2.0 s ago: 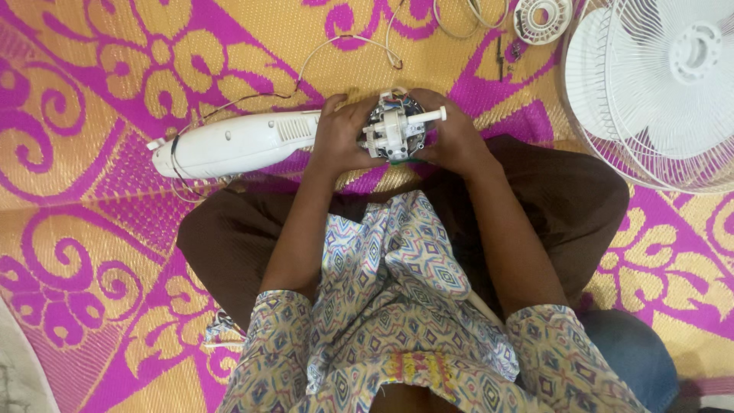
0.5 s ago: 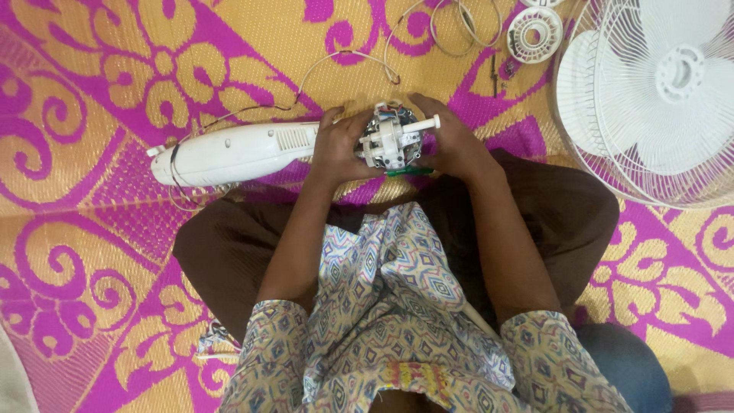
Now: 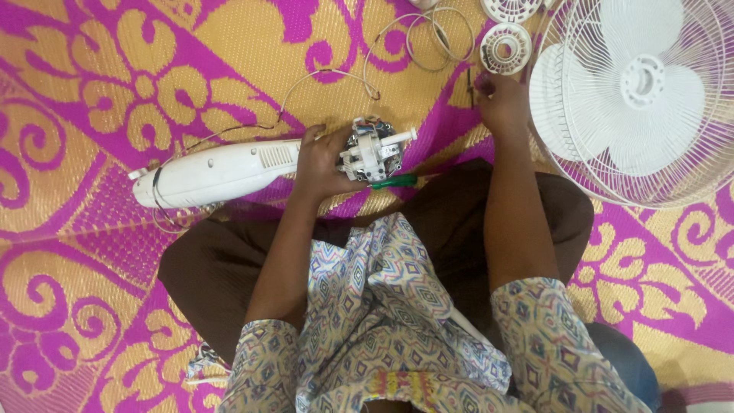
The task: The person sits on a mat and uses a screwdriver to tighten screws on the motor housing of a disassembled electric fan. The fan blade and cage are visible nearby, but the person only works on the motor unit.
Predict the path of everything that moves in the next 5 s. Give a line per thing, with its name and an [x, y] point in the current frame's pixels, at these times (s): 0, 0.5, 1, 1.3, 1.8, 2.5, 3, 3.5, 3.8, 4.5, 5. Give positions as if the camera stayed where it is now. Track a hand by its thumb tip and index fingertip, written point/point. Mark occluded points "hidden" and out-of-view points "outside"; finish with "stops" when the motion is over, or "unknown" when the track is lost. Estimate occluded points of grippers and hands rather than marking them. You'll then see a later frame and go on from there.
long dark screw: [469, 81] [470, 88] [465, 94] [467, 96] [417, 168] hidden hidden hidden hidden [399, 182] [393, 181]
right hand: [482, 93]/[480, 82] [476, 95]/[478, 91] [471, 101]/[474, 96] [476, 92]/[479, 89] [438, 152]/[439, 146] [399, 180]/[404, 145] [400, 179]/[403, 148] [399, 181]/[403, 152] [399, 182]/[403, 153] [416, 169]/[422, 157] [412, 173]/[410, 170]

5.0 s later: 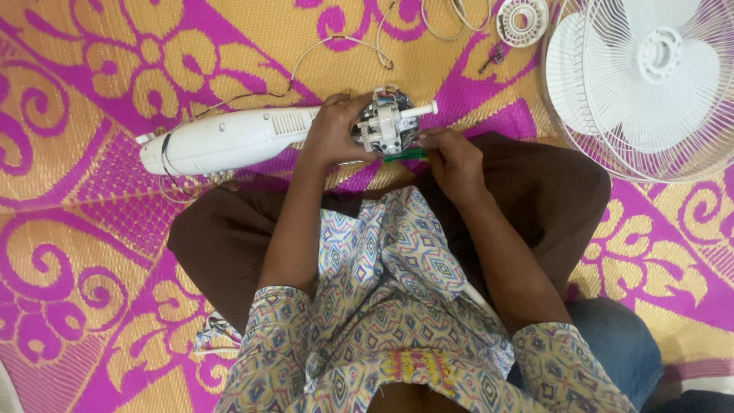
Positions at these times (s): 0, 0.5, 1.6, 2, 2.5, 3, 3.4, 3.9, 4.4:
white fan body with exposed motor: [288, 125] [287, 127] [290, 127] [291, 123] [291, 114] [293, 111] stops
green-handled screwdriver: [393, 157] [393, 157] [395, 166] [409, 170] [524, 125] [497, 134] [488, 136] stops
left hand: [375, 158]/[372, 95] [377, 158]/[373, 97] [381, 157]/[375, 95] [386, 148]/[373, 79] [389, 133]/[371, 72] [390, 133]/[374, 70] stops
right hand: [427, 144]/[426, 140] [424, 148]/[421, 145] [416, 161]/[426, 151] [431, 164]/[433, 149] [535, 67]/[553, 47] [489, 80]/[508, 54] [478, 88]/[492, 60] [479, 93]/[494, 67] [470, 100]/[485, 70]

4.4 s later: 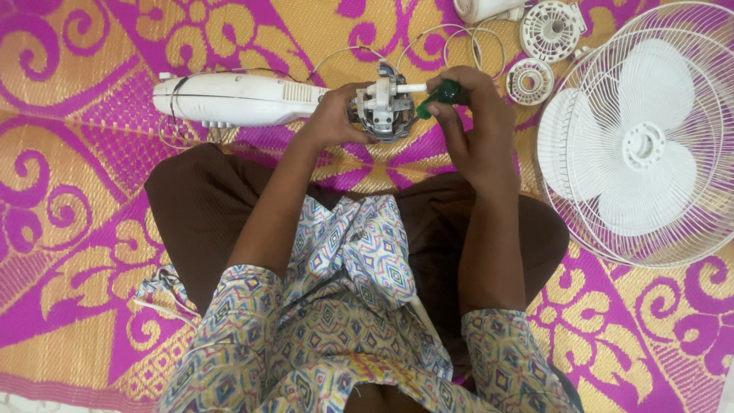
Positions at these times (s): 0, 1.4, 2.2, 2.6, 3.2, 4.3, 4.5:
green-handled screwdriver: [428, 109] [425, 96] [422, 91] [418, 99] [434, 96] [426, 97] [427, 102]
right hand: [430, 102]/[444, 76] [419, 85]/[415, 62] [401, 91]/[415, 64] [422, 89]/[423, 55] [409, 86]/[439, 81] [428, 91]/[419, 77] [423, 102]/[419, 88]

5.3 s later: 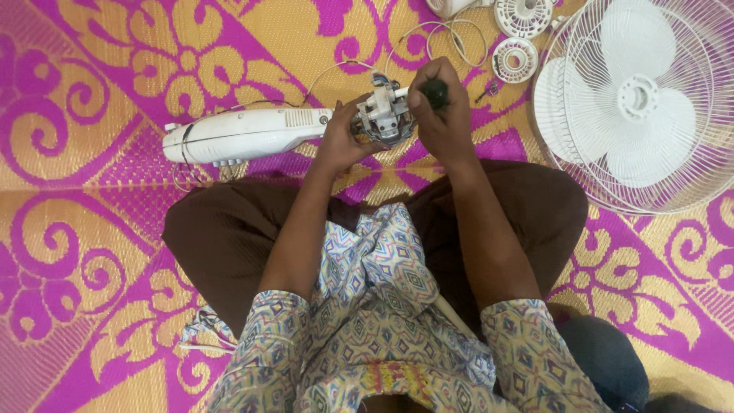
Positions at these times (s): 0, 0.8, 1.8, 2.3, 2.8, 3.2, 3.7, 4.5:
green-handled screwdriver: [431, 95] [429, 105] [416, 93] [438, 98] [465, 99] [420, 130] [421, 127] [423, 124]
right hand: [413, 92]/[416, 89] [393, 97]/[427, 94] [396, 103]/[405, 89] [404, 79]/[434, 87] [438, 96]/[451, 92] [401, 153]/[411, 97] [400, 154]/[404, 111] [396, 154]/[410, 95]

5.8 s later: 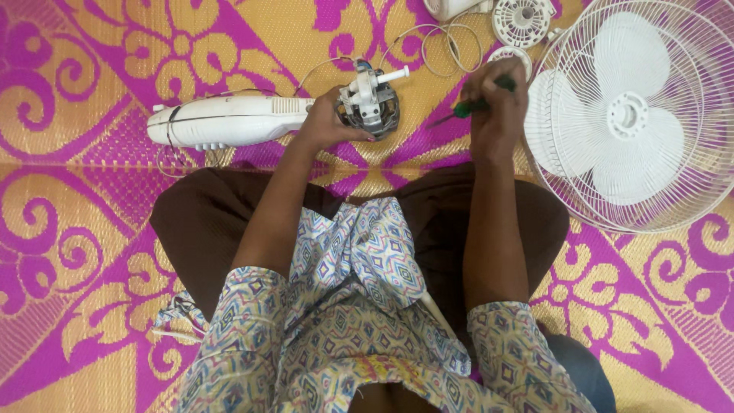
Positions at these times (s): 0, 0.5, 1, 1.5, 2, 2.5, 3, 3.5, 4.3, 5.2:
green-handled screwdriver: [463, 109] [425, 108] [420, 108] [414, 102] [399, 100] [399, 86] [409, 83] [425, 90] [412, 75] [405, 87]
right hand: [484, 82]/[487, 83] [462, 82]/[453, 95] [449, 80]/[443, 96] [445, 65]/[427, 79] [416, 79]/[410, 90] [400, 70]/[394, 58] [376, 75]/[405, 75] [398, 83]/[402, 75] [391, 73]/[400, 42] [386, 73]/[404, 51]

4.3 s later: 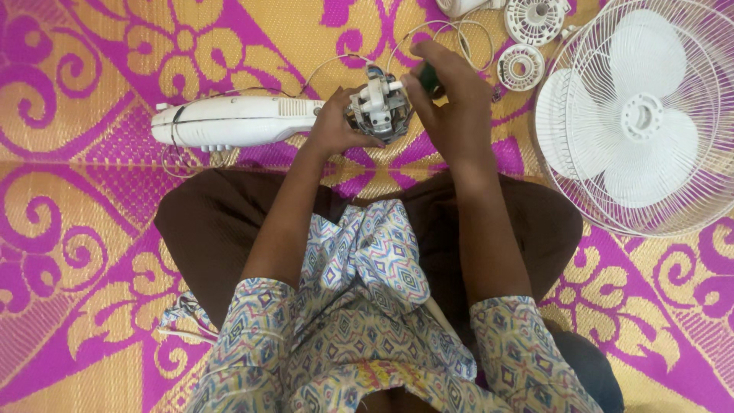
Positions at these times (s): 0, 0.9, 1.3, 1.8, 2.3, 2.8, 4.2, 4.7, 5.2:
green-handled screwdriver: [425, 83] [418, 95] [360, 139] [333, 152] [325, 165] [361, 151] [421, 111] [420, 101] [430, 82]
right hand: [403, 79]/[413, 49] [398, 80]/[418, 59] [403, 109]/[388, 85] [314, 196]/[299, 174] [326, 174]/[317, 146] [364, 155]/[360, 127] [423, 104]/[431, 77] [401, 81]/[422, 78] [409, 78]/[415, 64]

